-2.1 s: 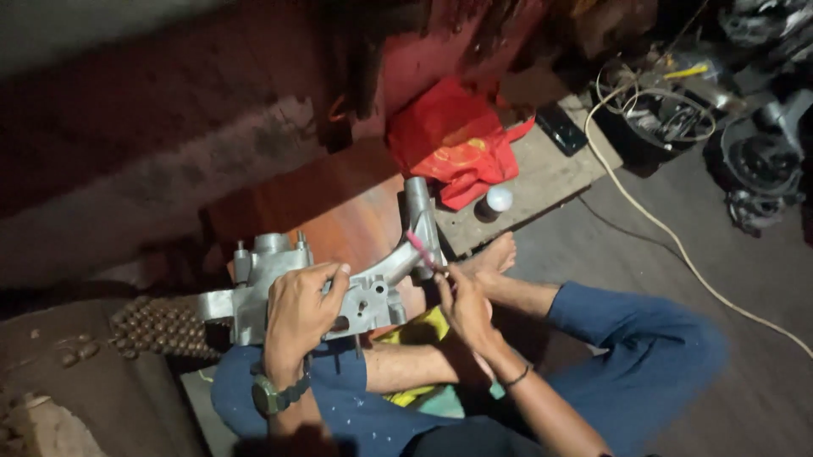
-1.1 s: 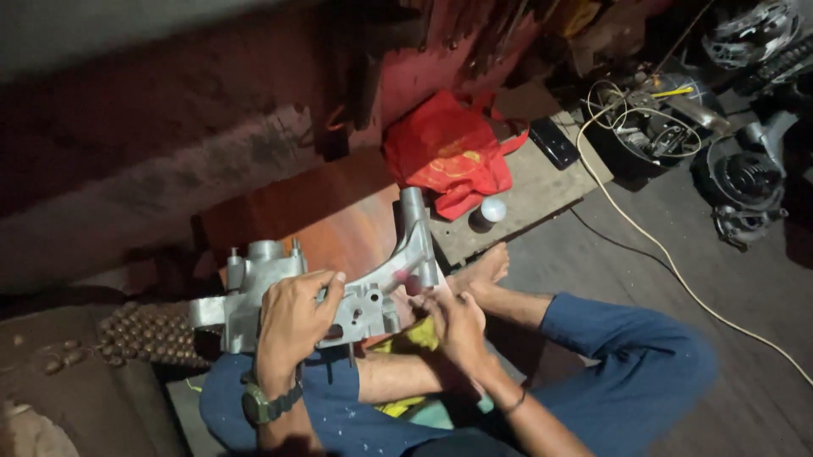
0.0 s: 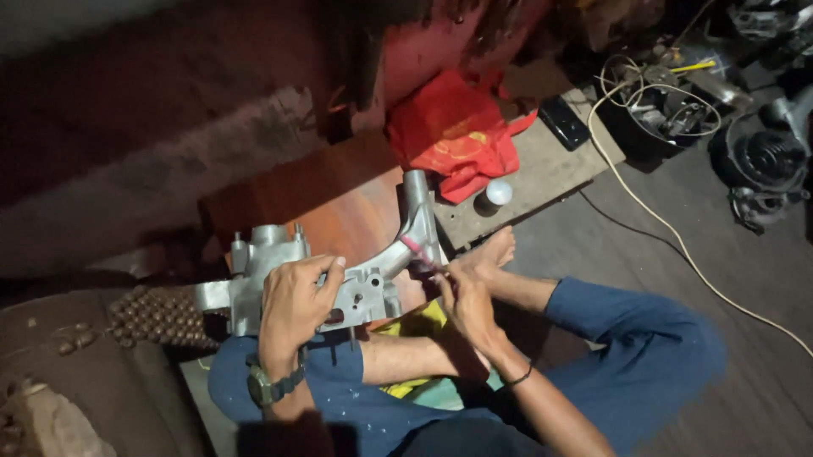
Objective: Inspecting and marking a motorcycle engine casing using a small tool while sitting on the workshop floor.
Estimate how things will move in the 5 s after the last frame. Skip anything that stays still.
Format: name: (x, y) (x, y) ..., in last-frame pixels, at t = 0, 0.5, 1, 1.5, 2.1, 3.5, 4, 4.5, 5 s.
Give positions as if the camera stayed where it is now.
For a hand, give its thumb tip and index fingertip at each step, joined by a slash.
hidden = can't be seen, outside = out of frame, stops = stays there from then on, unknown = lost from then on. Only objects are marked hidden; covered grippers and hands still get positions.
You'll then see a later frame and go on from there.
pink toothbrush: (427, 258) (427, 256) (396, 295) (417, 267) (404, 276) (438, 242) (431, 244) (410, 270) (406, 286)
right hand: (430, 282)/(428, 276) (433, 278)/(432, 270) (411, 303)/(412, 307) (421, 283)/(426, 281) (411, 286)/(414, 282) (443, 267)/(440, 260) (436, 270)/(435, 261) (423, 291)/(425, 288) (425, 299)/(426, 299)

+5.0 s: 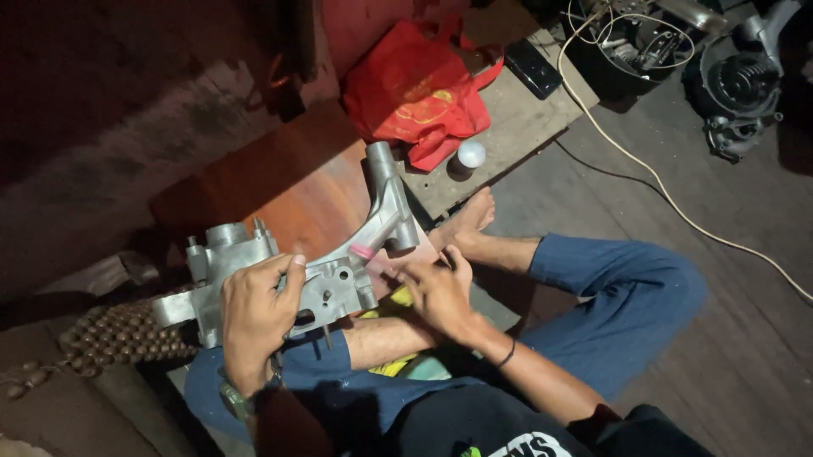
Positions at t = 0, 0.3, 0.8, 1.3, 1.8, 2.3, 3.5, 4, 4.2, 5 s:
pink toothbrush: (380, 264) (379, 269) (386, 257) (403, 222) (393, 235) (373, 273) (376, 262) (404, 212) (395, 223) (395, 193)
right hand: (401, 276)/(403, 275) (397, 274)/(398, 274) (402, 269)/(407, 270) (410, 245)/(405, 235) (407, 258)/(405, 255) (391, 277)/(387, 273) (398, 273)/(400, 272) (422, 240)/(417, 228) (426, 232)/(415, 219) (424, 197)/(421, 202)

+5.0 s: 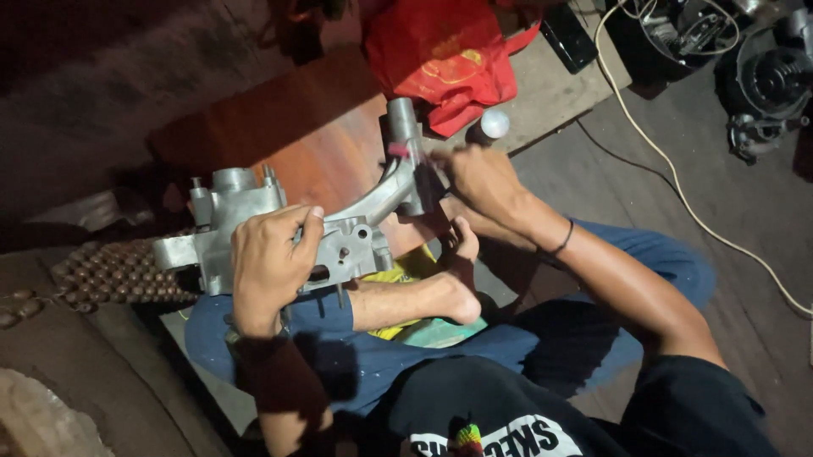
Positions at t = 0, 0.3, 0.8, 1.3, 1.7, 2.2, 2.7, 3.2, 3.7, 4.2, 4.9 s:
pink toothbrush: (419, 156) (415, 160) (416, 117) (404, 135) (408, 147) (419, 146) (423, 196) (419, 207) (400, 217) (416, 211) (413, 214)
left hand: (314, 202)/(301, 249) (314, 204)/(299, 250) (315, 208)/(298, 243) (319, 211)/(303, 244) (316, 202)/(304, 250) (318, 205)/(311, 250) (318, 210)/(298, 246) (321, 209)/(299, 246) (330, 207)/(314, 248) (325, 206)/(312, 246) (323, 206)/(300, 243)
right hand: (450, 164)/(445, 169) (453, 151)/(457, 161) (449, 104)/(452, 106) (432, 103)/(444, 114) (434, 115)/(437, 122) (437, 151)/(430, 142) (440, 221)/(419, 198) (434, 226)/(419, 210) (413, 234)/(405, 224) (415, 222)/(412, 215) (417, 230)/(407, 210)

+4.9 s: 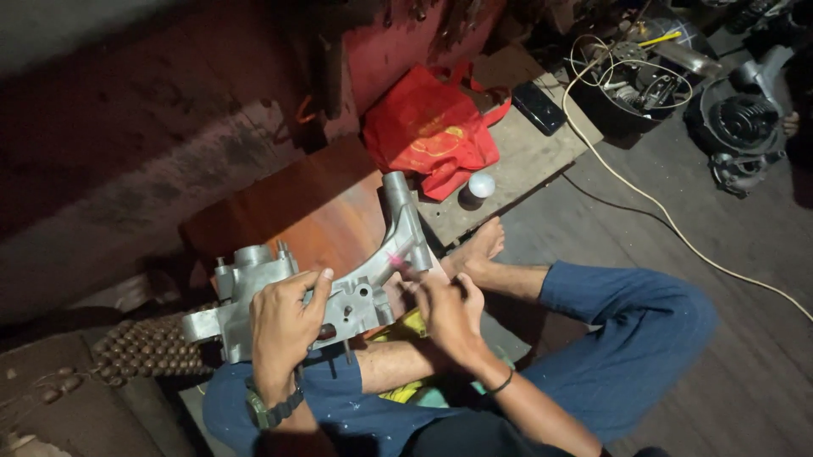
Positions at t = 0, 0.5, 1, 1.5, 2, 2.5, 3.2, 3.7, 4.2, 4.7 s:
pink toothbrush: (409, 272) (393, 279) (413, 262) (388, 302) (414, 259) (387, 292) (403, 276) (397, 276) (415, 259) (383, 293)
right hand: (414, 287)/(403, 269) (407, 294)/(404, 295) (414, 279)/(407, 269) (397, 301)/(387, 295) (421, 279)/(410, 271) (403, 299)/(392, 292) (414, 288)/(404, 280) (408, 288)/(399, 287) (418, 275)/(413, 264) (398, 301)/(394, 302)

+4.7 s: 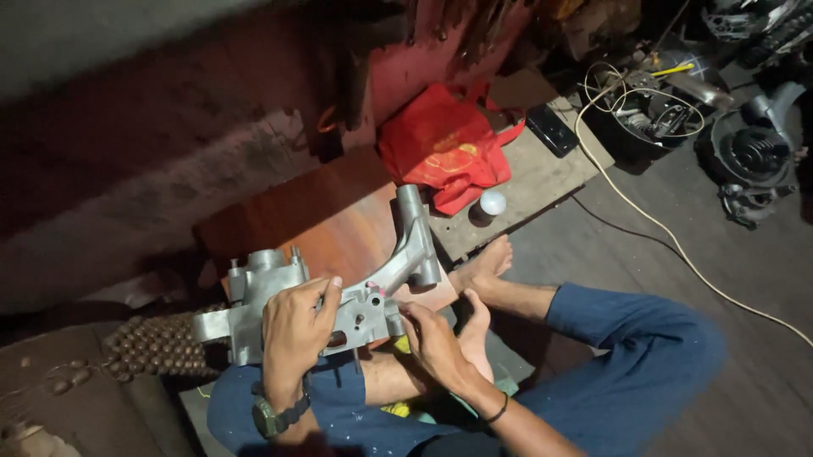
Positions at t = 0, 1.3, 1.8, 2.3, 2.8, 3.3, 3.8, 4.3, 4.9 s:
pink toothbrush: (394, 305) (430, 268) (394, 300) (411, 287) (424, 272) (399, 310) (423, 278) (420, 283) (423, 275)
right hand: (408, 313)/(405, 314) (425, 285)/(425, 277) (407, 310)/(407, 309) (414, 300)/(412, 295) (424, 287)/(421, 282) (399, 311)/(392, 304) (425, 292)/(420, 285) (424, 297)/(419, 292) (428, 291)/(420, 281)

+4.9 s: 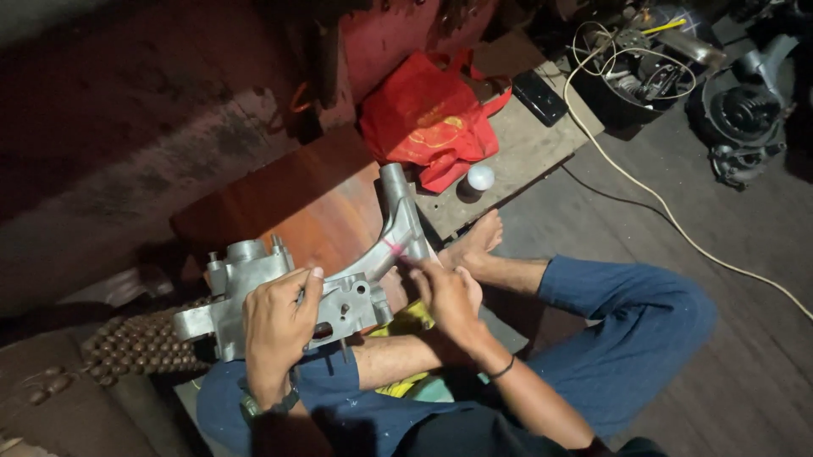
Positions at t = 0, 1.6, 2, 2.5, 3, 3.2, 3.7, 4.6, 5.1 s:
pink toothbrush: (409, 259) (422, 245) (417, 256) (385, 290) (417, 254) (388, 286) (404, 271) (411, 270) (384, 289)
right hand: (414, 275)/(407, 265) (425, 264)/(418, 255) (423, 272)/(413, 265) (405, 295)/(389, 281) (411, 273)/(411, 268) (398, 293)/(395, 292) (411, 283)/(399, 271) (408, 283)/(406, 275) (398, 299)/(398, 295)

